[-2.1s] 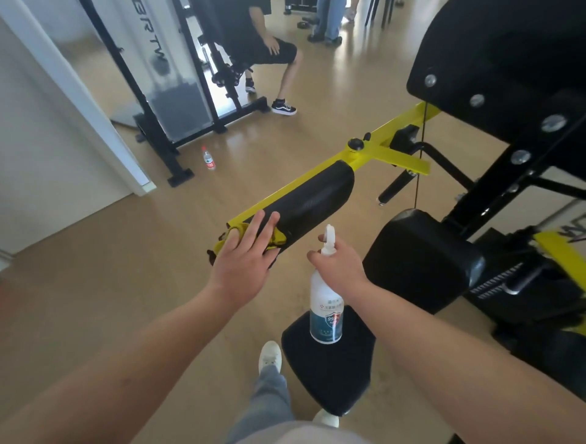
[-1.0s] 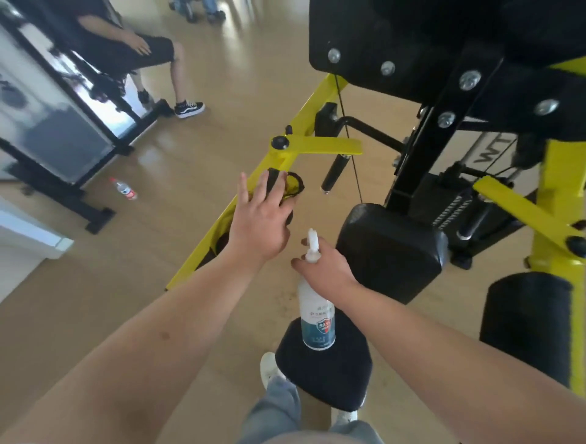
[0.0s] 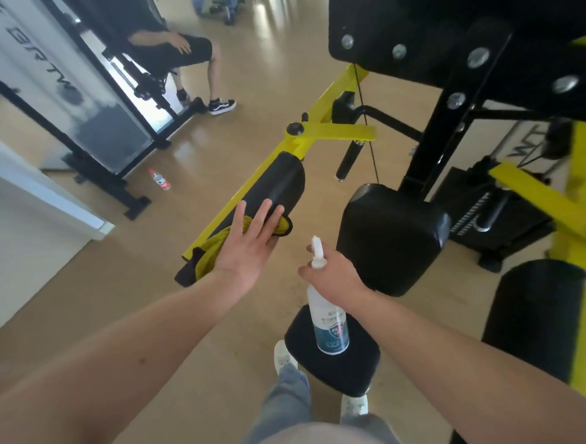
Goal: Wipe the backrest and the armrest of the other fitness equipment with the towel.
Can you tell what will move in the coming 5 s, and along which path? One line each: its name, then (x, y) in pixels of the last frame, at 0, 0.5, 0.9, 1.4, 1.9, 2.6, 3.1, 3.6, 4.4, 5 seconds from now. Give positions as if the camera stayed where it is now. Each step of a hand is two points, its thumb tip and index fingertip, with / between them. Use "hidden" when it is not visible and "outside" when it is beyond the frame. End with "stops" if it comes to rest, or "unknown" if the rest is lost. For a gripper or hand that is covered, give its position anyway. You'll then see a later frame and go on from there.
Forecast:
white and teal spray bottle: (326, 308) (325, 295) (319, 292) (314, 286) (321, 288) (319, 297) (319, 285) (314, 311) (335, 321) (308, 351)
yellow and dark gray towel: (224, 245) (278, 178) (246, 219) (278, 181) (245, 219) (262, 193) (254, 207) (220, 268) (210, 251) (201, 286)
left hand: (262, 251)/(274, 223) (307, 192)/(317, 171) (274, 266)/(274, 246) (299, 211)/(314, 188) (266, 263)/(272, 247) (288, 225)/(297, 203) (279, 246)/(296, 223) (235, 296)/(226, 289) (252, 244)/(229, 211) (238, 306)/(206, 274)
right hand: (301, 265)/(308, 246) (308, 254)/(318, 241) (304, 252)/(316, 237) (303, 246)/(314, 235) (304, 251)/(313, 241) (302, 256)/(310, 245) (302, 245)/(307, 234) (285, 275)/(287, 253) (295, 293)/(296, 269) (265, 325)/(264, 299)

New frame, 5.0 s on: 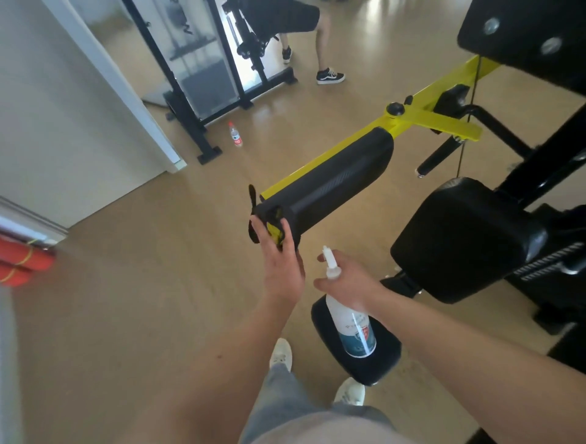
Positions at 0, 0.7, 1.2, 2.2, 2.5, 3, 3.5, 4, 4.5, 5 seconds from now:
white and teal spray bottle: (347, 313) (357, 334) (391, 401) (457, 400) (457, 362) (465, 371) (467, 370) (465, 369) (458, 380) (446, 387)
yellow and dark gray towel: (269, 224) (348, 268) (384, 331) (563, 359) (572, 326) (538, 322) (546, 315) (548, 311) (540, 319) (535, 327)
left hand: (293, 254)/(278, 213) (345, 282)/(353, 243) (404, 338)/(396, 316) (572, 411)/(585, 374) outside/(576, 343) outside/(566, 297) (576, 290)/(559, 279) (541, 317)/(562, 292) (536, 328)/(573, 304) (540, 334)/(569, 314)
right hand: (315, 277)/(319, 256) (345, 289)/(361, 273) (400, 350)/(426, 346) (495, 349)/(517, 365) (490, 321)/(522, 323) (524, 330)/(544, 349) (520, 327)/(554, 344) (515, 325)/(551, 343) (507, 333)/(547, 353) (498, 342)/(538, 366)

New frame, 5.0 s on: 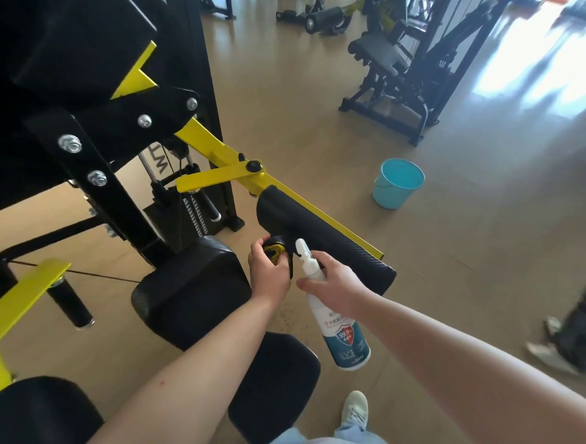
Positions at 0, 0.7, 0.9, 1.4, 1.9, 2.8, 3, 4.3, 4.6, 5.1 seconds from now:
white and teal spray bottle: (334, 316) (378, 350) (393, 363) (412, 374) (387, 368) (329, 311) (325, 307) (333, 275) (352, 284) (350, 282)
yellow and dark gray towel: (278, 253) (314, 283) (325, 291) (341, 306) (312, 312) (274, 277) (278, 274) (279, 203) (296, 223) (280, 197)
left hand: (284, 251)/(266, 233) (318, 274)/(299, 257) (328, 280)/(308, 263) (340, 291)/(317, 275) (309, 295)/(289, 283) (275, 273)/(257, 260) (275, 271)/(260, 258) (307, 205)/(306, 194) (328, 236)/(325, 222) (296, 198)/(290, 184)
right hand: (296, 278)/(304, 257) (340, 311)/(346, 297) (350, 323)/(354, 304) (369, 337)/(369, 311) (345, 333)/(346, 306) (287, 279)/(293, 266) (284, 274)/(291, 256) (304, 238)/(309, 215) (323, 250)/(322, 223) (317, 247)/(322, 220)

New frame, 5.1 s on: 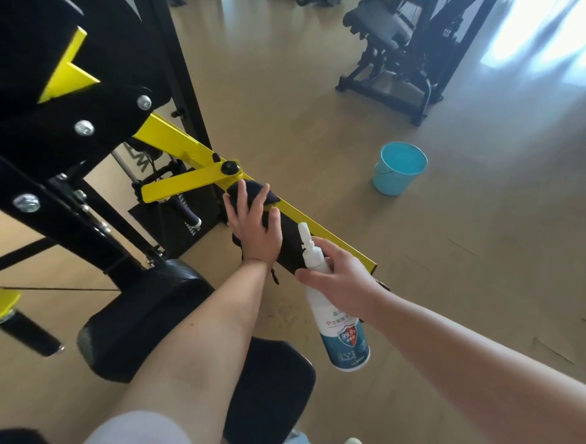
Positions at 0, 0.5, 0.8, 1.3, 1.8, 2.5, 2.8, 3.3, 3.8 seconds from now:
white and teal spray bottle: (333, 309) (366, 339) (423, 370) (451, 384) (445, 382) (328, 270) (317, 251) (359, 281) (387, 302)
yellow and dark gray towel: (256, 206) (295, 243) (346, 281) (360, 285) (357, 283) (254, 215) (248, 198) (281, 249) (323, 291)
left hand: (273, 207)/(268, 189) (319, 255)/(331, 249) (379, 301)/(383, 285) (371, 287)/(354, 259) (390, 284)/(352, 255) (281, 215)/(267, 195) (257, 202)/(248, 182) (313, 245)/(306, 226) (361, 281)/(330, 261)
right hand: (295, 269)/(301, 235) (334, 289)/(335, 262) (392, 318)/(391, 282) (417, 329)/(419, 293) (408, 335)/(400, 302) (280, 239)/(284, 234) (268, 219)/(277, 215) (306, 244)/(310, 235) (326, 265)/(332, 251)

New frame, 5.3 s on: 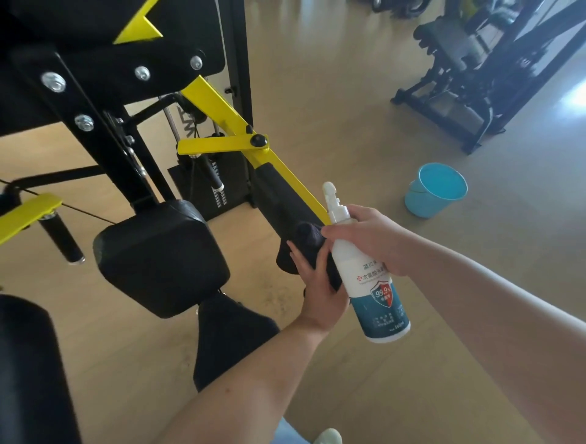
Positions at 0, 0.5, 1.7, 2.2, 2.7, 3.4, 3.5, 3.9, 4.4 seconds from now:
white and teal spray bottle: (364, 276) (346, 242) (421, 344) (415, 341) (357, 221) (302, 157) (300, 152) (295, 152) (291, 152)
yellow and dark gray towel: (304, 247) (266, 183) (329, 271) (334, 297) (278, 182) (222, 176) (220, 178) (215, 185) (215, 185)
left hand: (353, 274)/(330, 233) (280, 182)/(286, 169) (344, 266)/(331, 244) (325, 272)/(321, 264) (276, 194)/(263, 151) (204, 163)/(190, 165) (201, 166)/(187, 171) (192, 174)/(179, 183) (187, 170)/(184, 178)
right hand: (319, 229)/(326, 221) (304, 202)/(311, 196) (372, 296)/(376, 278) (365, 298)/(368, 278) (311, 195)/(305, 165) (269, 158)/(253, 152) (267, 158)/(260, 154) (262, 160)/(253, 154) (257, 160)/(250, 156)

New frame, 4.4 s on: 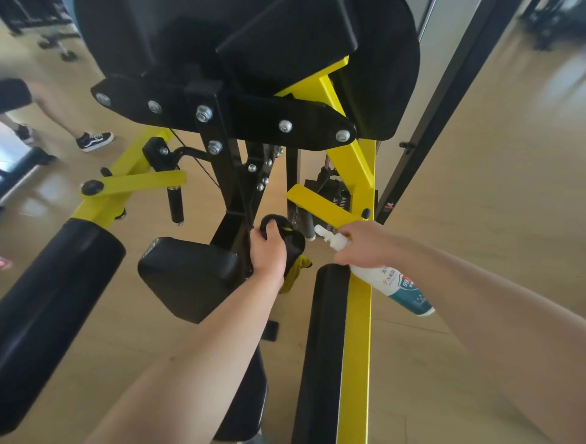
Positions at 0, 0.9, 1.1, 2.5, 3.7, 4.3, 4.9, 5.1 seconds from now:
white and teal spray bottle: (380, 276) (369, 258) (373, 256) (372, 256) (375, 258) (372, 258) (368, 258) (365, 257)
yellow and dark gray towel: (287, 247) (306, 224) (303, 215) (303, 231) (299, 221) (302, 226) (299, 234) (304, 230)
left hand: (271, 221)/(269, 223) (307, 228)/(302, 201) (314, 212)/(302, 195) (312, 233)/(301, 234) (315, 223)/(302, 211) (318, 232)/(311, 227) (313, 243)/(306, 237) (318, 242)/(307, 224)
right hand: (336, 258)/(336, 246) (325, 231)/(332, 220) (329, 232)/(337, 223) (326, 236)/(333, 230) (330, 232)/(334, 219) (327, 234)/(333, 225) (327, 234)/(333, 227) (324, 230)/(321, 206)

